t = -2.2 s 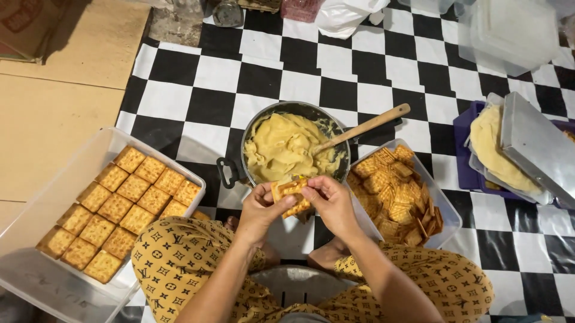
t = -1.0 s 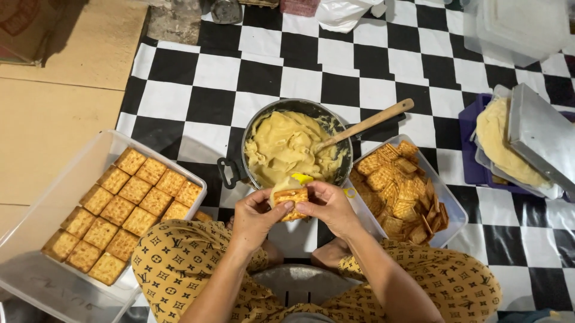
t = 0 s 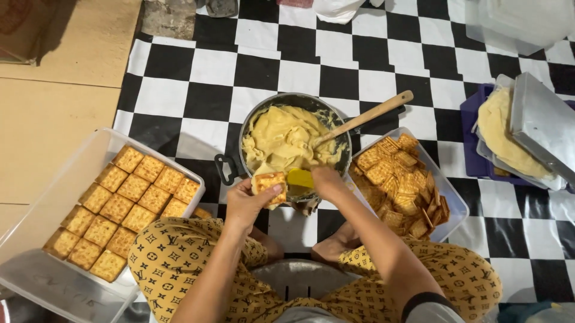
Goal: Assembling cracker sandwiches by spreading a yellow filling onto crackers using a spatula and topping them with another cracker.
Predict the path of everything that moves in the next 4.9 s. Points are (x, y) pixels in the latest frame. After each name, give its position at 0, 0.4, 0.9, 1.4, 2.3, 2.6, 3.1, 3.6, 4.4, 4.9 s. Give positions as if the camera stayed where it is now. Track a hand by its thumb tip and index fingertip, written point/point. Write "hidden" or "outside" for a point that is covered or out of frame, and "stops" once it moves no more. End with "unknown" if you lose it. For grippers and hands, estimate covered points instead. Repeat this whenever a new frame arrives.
yellow spatula: (306, 179) (305, 169) (306, 188) (302, 188) (313, 179) (304, 185) (303, 187) (331, 175) (308, 193) (318, 181)
filled cracker sandwich: (270, 187) (265, 184) (274, 182) (275, 190) (284, 191) (275, 189) (274, 190) (274, 186) (275, 194) (284, 194)
left hand: (282, 187)/(269, 185) (277, 185)/(262, 183) (275, 192)/(269, 174) (279, 192)/(274, 176) (287, 189)/(281, 177) (279, 196)/(267, 173) (280, 195)/(273, 182) (285, 188)/(268, 179) (288, 197)/(280, 180) (290, 200)/(284, 186)
right hand: (316, 183)/(314, 179) (310, 178)/(312, 169) (304, 190)/(312, 194) (301, 189)/(311, 194) (312, 181)/(318, 187) (302, 186)/(309, 191) (302, 189)/(311, 195) (330, 177)/(338, 182) (307, 195)/(319, 199) (318, 182)/(328, 187)

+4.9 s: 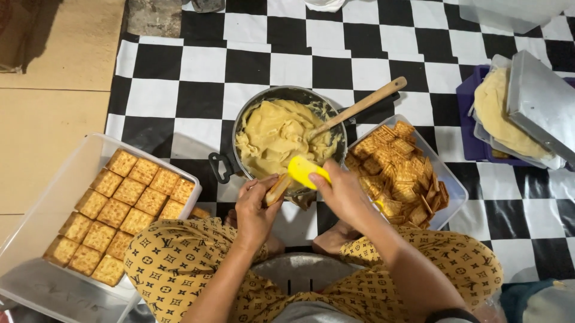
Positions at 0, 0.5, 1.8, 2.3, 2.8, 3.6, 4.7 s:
yellow spatula: (312, 174) (343, 170) (335, 166) (308, 181) (322, 169) (314, 178) (303, 187)
filled cracker sandwich: (278, 189) (254, 183) (277, 187) (276, 187) (285, 189) (279, 185) (275, 189)
left hand: (284, 195)/(277, 182) (267, 181)/(249, 178) (285, 189)/(277, 176) (282, 193)/(276, 178) (293, 193)/(287, 180) (288, 193)/(280, 178) (286, 192)/(279, 176)
right hand: (312, 175)/(323, 180) (344, 170)/(348, 179) (331, 166)/(341, 171) (305, 183)/(315, 186) (320, 173)/(330, 176) (311, 181)/(322, 185) (302, 188)/(316, 196)

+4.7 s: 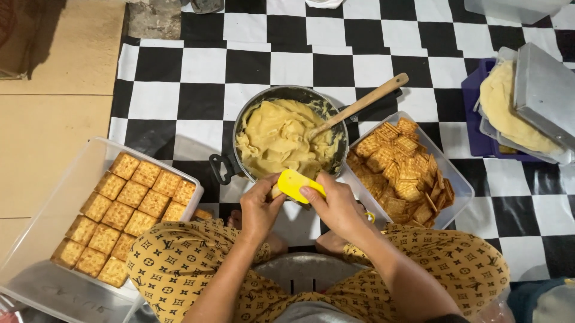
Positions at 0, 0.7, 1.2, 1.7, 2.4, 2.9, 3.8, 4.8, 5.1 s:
yellow spatula: (304, 188) (315, 173) (351, 173) (307, 183) (349, 169) (308, 182) (350, 170) (320, 169) (345, 161)
left hand: (288, 193)/(280, 177) (288, 193)/(281, 177) (287, 189)/(278, 177) (286, 193)/(282, 178) (281, 188)/(262, 177) (286, 193)/(280, 180) (288, 189)/(272, 175) (291, 190)/(284, 181) (282, 186)/(269, 182)
right hand: (303, 189)/(318, 196) (312, 176)/(324, 181) (354, 173)/(360, 181) (305, 184)/(318, 191) (352, 170)/(358, 178) (306, 183)/(317, 189) (350, 166)/(352, 177) (318, 172)/(331, 177) (346, 162)/(352, 170)

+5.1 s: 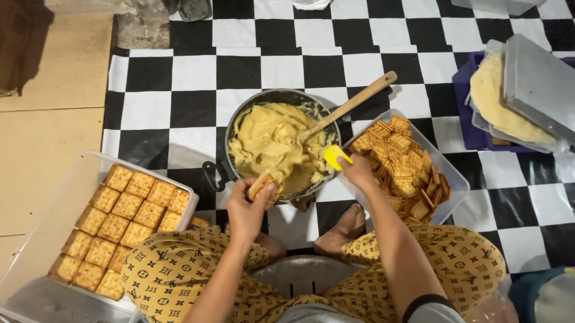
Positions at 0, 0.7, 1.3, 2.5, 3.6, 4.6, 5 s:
yellow spatula: (340, 159) (294, 188) (325, 165) (344, 160) (360, 129) (382, 133) (330, 137)
filled cracker sandwich: (264, 188) (266, 193) (276, 190) (71, 226) hidden hidden hidden
left hand: (275, 188)/(262, 184) (278, 197)/(270, 182) (287, 192)/(277, 180) (54, 240)/(54, 233) (159, 246)/(155, 259) (245, 176)/(239, 156) (269, 177)/(269, 173)
right hand: (340, 160)/(347, 167) (291, 189)/(306, 195) (321, 167)/(333, 173) (347, 162)/(351, 173) (349, 143)/(362, 131) (371, 152)/(378, 140) (332, 153)/(338, 142)

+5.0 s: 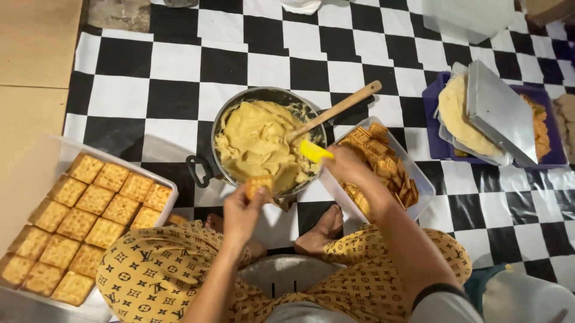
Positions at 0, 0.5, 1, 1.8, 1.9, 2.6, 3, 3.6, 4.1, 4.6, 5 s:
yellow spatula: (318, 153) (316, 174) (309, 170) (286, 176) (288, 164) (288, 189) (280, 174) (281, 185) (280, 176) (298, 174) (286, 164)
square cracker: (259, 188) (224, 181) (222, 178) (226, 177) (243, 177) (260, 183) (253, 174) (250, 175) (261, 179) (262, 180) (275, 194)
left hand: (264, 191)/(263, 187) (227, 184)/(227, 177) (225, 180)/(224, 173) (211, 178)/(217, 171) (225, 178)/(233, 172) (246, 178)/(255, 171) (240, 171)/(248, 159) (236, 176)/(242, 165) (243, 180)/(253, 174) (240, 183)/(251, 175) (257, 190)/(268, 185)
right hand: (320, 169)/(324, 158) (322, 172)/(325, 174) (310, 168)/(312, 170) (289, 166)/(290, 171) (290, 166)/(287, 166) (307, 188)/(297, 180) (302, 177)/(294, 168) (300, 181)/(291, 173) (291, 172)/(287, 162) (308, 171)/(304, 163) (304, 161)/(290, 156)

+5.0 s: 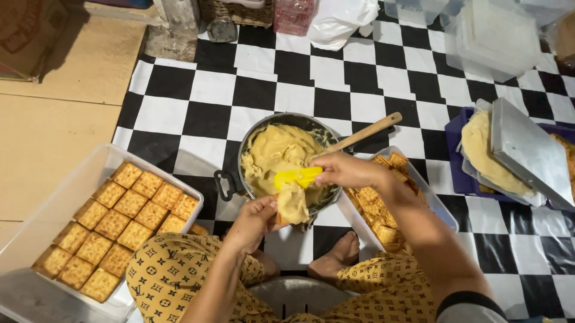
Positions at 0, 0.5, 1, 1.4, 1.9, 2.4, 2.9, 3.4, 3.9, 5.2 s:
yellow spatula: (304, 176) (300, 194) (298, 190) (280, 192) (290, 171) (288, 179) (306, 187) (318, 185) stops
square cracker: (290, 207) (281, 199) (246, 180) (244, 178) (236, 180) (260, 188) (262, 185) (277, 190) (276, 189) (291, 189)
left hand: (274, 202)/(285, 199) (265, 199)/(275, 192) (226, 181)/(237, 172) (226, 181)/(238, 173) (218, 185)/(227, 176) (244, 191)/(253, 185) (243, 186)/(251, 178) (258, 194)/(267, 184) (247, 192)/(264, 183) (255, 180)/(273, 187)
right hand: (319, 177)/(307, 172) (315, 195)/(309, 189) (309, 193)/(317, 195) (288, 198)/(295, 205) (300, 180)/(299, 182) (301, 181)/(297, 177) (324, 191)/(320, 184) (360, 201)/(363, 203) (363, 183)/(365, 186) (373, 184)/(371, 187)

